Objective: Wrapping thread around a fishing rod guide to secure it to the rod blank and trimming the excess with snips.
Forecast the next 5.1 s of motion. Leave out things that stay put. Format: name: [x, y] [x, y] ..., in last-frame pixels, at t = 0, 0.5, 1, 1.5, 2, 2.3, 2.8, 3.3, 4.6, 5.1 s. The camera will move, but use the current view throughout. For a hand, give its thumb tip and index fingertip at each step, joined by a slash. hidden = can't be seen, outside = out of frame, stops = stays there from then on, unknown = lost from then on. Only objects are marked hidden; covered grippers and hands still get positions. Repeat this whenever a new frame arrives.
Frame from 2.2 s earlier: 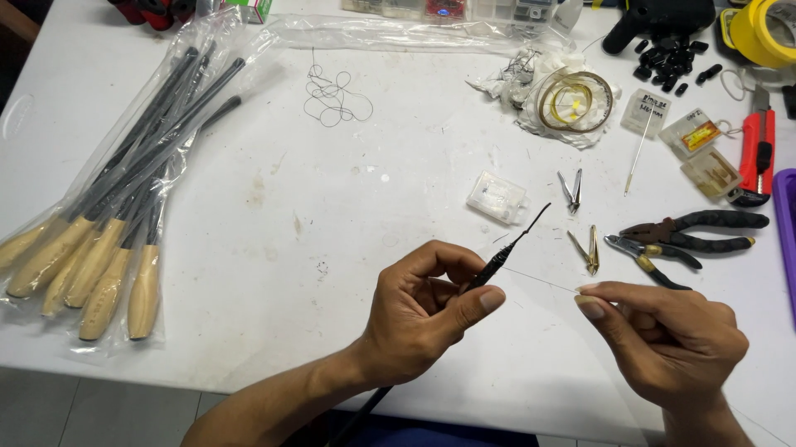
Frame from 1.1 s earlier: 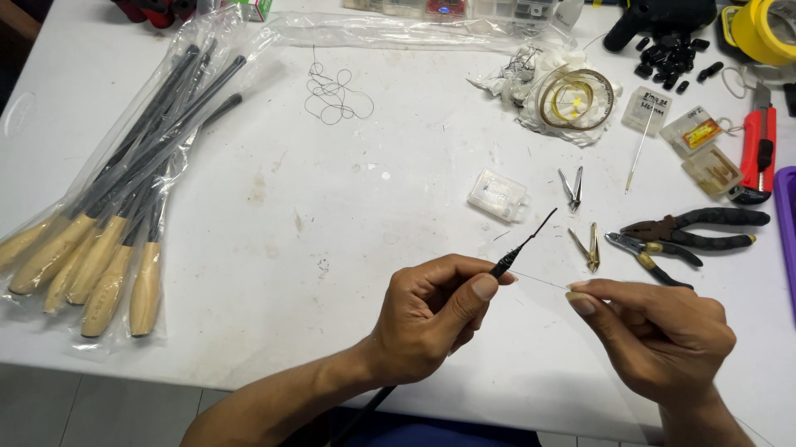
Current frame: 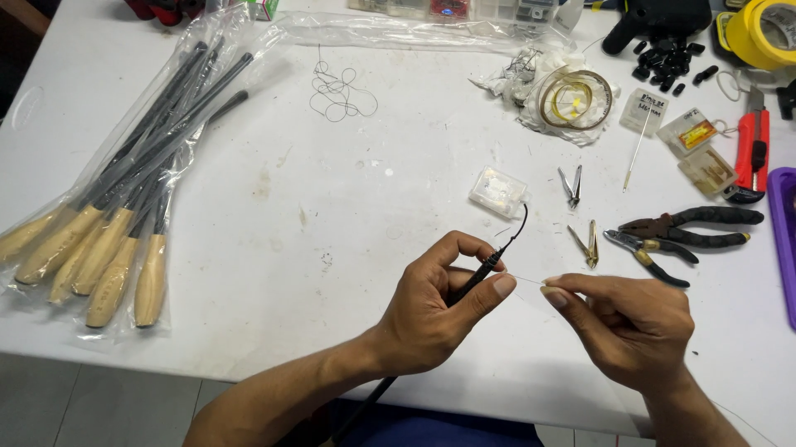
long thin wrapping thread: [535, 282] [529, 281] [564, 292] [576, 336] [584, 340] [585, 336] [582, 337] [577, 338] stops
long metal needle: [637, 148] [637, 148] [637, 148] [637, 148] [637, 148] [637, 148] [633, 144] [636, 138] [551, 203] [550, 202]
left hand: [508, 281]/[496, 274] [501, 275]/[501, 284] [497, 272]/[493, 283] stops
right hand: [551, 291]/[556, 284] [543, 292]/[546, 285] [601, 275]/[585, 231] [584, 235]/[595, 214] [662, 172]/[673, 162] [603, 179]/[620, 155] [606, 172]/[626, 157] [642, 169]/[655, 153] [579, 213]/[581, 214] [577, 212]/[580, 214]

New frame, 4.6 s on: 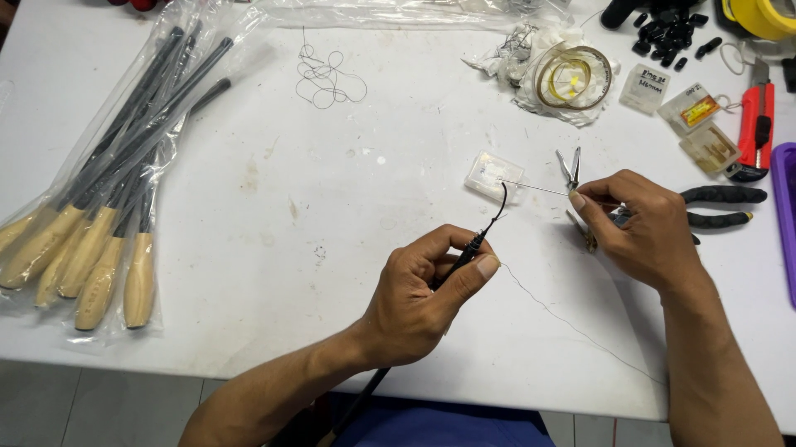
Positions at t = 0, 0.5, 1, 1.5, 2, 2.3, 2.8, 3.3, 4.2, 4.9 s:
long thin wrapping thread: [577, 330] [576, 331] [576, 331] [575, 331] [565, 326] [556, 320] [556, 318] [552, 318] [562, 323] [555, 325]
long metal needle: [550, 191] [549, 190] [549, 189] [551, 184] [567, 287] [541, 287] [543, 288] [542, 285] [552, 186] [568, 183]
left hand: [491, 263]/[485, 275] [490, 265]/[486, 274] [490, 265]/[486, 274] [490, 264]/[488, 273] [488, 257]/[486, 271] [484, 255]/[484, 264] [482, 256]/[482, 263] [482, 256]/[481, 263] [474, 250]/[471, 262] [475, 252]/[475, 261]
right hand: [578, 198]/[580, 200] [577, 197]/[580, 199] [577, 197]/[580, 199] [590, 196]/[592, 201] [621, 298]/[634, 295] [594, 309]/[612, 309] [596, 313]/[614, 311] [597, 308]/[612, 304] [585, 189]/[587, 194] [610, 187]/[612, 194]

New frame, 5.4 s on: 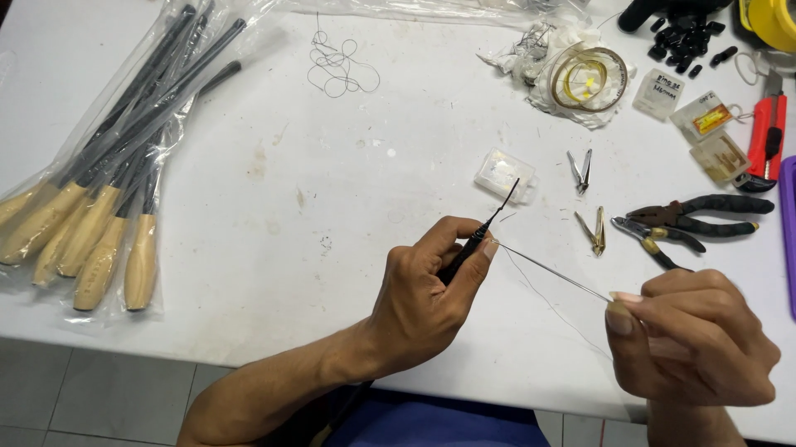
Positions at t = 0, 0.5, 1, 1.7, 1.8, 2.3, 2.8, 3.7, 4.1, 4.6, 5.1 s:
long thin wrapping thread: [566, 320] [561, 313] [561, 311] [574, 306] [576, 311] [578, 325] [579, 331] [581, 323] [591, 334] [599, 344] [600, 345]
long metal needle: [570, 281] [550, 283] [551, 281] [589, 231] [592, 204] [697, 130] [673, 129] [640, 135] [640, 146] stops
left hand: [489, 246]/[487, 253] [488, 248]/[489, 252] [488, 248]/[489, 252] [490, 248]/[488, 255] [490, 249]/[490, 256] [492, 254]/[489, 264] [493, 254]/[490, 264] [495, 256]/[490, 268] [498, 253]/[492, 265] [503, 255]/[496, 271] [503, 258]/[496, 271]
right hand: [619, 304]/[638, 299] [598, 304]/[614, 304] [599, 303]/[616, 303] [658, 251]/[661, 256] [663, 221]/[654, 235] [722, 143]/[708, 157] [663, 139]/[663, 149] [630, 141]/[638, 168] [610, 185]/[629, 196] [592, 243]/[612, 237] [584, 233]/[597, 218]

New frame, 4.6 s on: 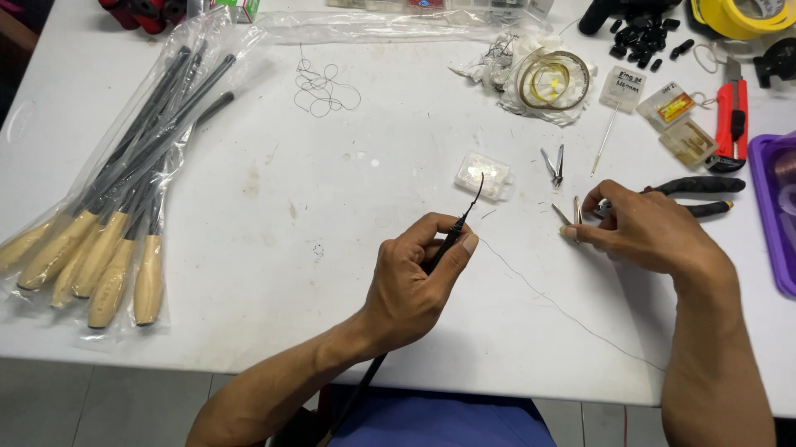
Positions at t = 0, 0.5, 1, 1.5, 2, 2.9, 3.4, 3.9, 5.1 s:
left hand: [471, 239]/[467, 255] [472, 242]/[468, 256] [471, 242]/[467, 256] [473, 243]/[466, 258] [458, 238]/[461, 239] [459, 238]/[462, 237] [462, 240]/[463, 239] [470, 243]/[464, 239] [470, 245]/[467, 244]
right hand: [568, 229]/[588, 223] [560, 221]/[573, 207] [555, 217]/[571, 214] stops

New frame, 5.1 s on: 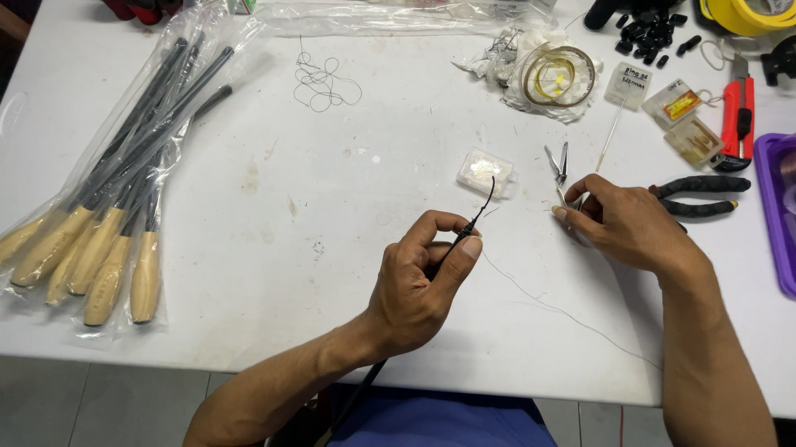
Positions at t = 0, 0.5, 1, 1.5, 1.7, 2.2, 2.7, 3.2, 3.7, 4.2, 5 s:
black fishing rod with wooden handle: [443, 260] [445, 264] [446, 264] [452, 270] [453, 269] [454, 270] [457, 274] stops
long thin wrapping thread: [566, 314] [568, 317] [564, 316] [561, 314] [554, 312] [535, 301] hidden hidden hidden hidden hidden
gold nail clipper: [567, 205] [567, 205] [569, 176] [559, 236] [562, 253] [540, 259] [514, 272] [511, 272] stops
left hand: [475, 245]/[471, 244] [481, 250]/[473, 243] [483, 251]/[477, 248] [496, 263]/[494, 258] [497, 263]/[501, 266] [494, 262]/[485, 261] [501, 273]/[506, 270] [503, 272]/[498, 278] [502, 274]/[500, 277] [501, 273]/[496, 279] [502, 272]/[479, 290]
right hand: [559, 213]/[573, 209] [566, 214]/[571, 216] [564, 191]/[571, 190] [558, 252]/[568, 248] [561, 276]/[623, 229] [540, 291]/[598, 265] [516, 302]/[568, 289] [513, 304]/[566, 292] [513, 302]/[561, 292] [513, 293]/[554, 290] [511, 292]/[552, 294]

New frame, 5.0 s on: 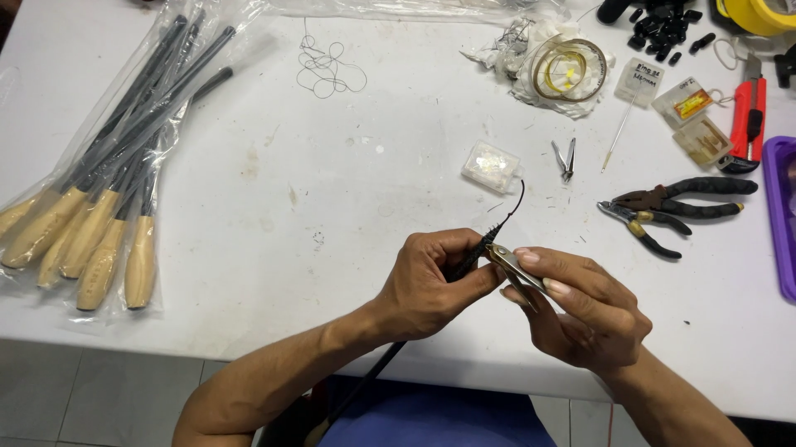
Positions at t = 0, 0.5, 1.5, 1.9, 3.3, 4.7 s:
black fishing rod with wooden handle: [463, 268] [454, 263] [445, 249] [446, 237] [479, 266] [476, 252]
long thin wrapping thread: hidden [525, 280] [501, 249] [522, 244] [558, 281] [656, 276]
gold nail clipper: [514, 268] [541, 236] [576, 227] stops
left hand: [507, 267]/[482, 285] [502, 260]/[500, 266] [490, 248]/[489, 251] [479, 235]/[484, 229] [492, 284]/[478, 279] [497, 254]/[500, 218]
right hand: [515, 288]/[559, 292] [532, 254]/[584, 234] [507, 264]/[480, 240] [535, 241]/[528, 239] [557, 193]/[547, 196] [695, 173]/[689, 173]

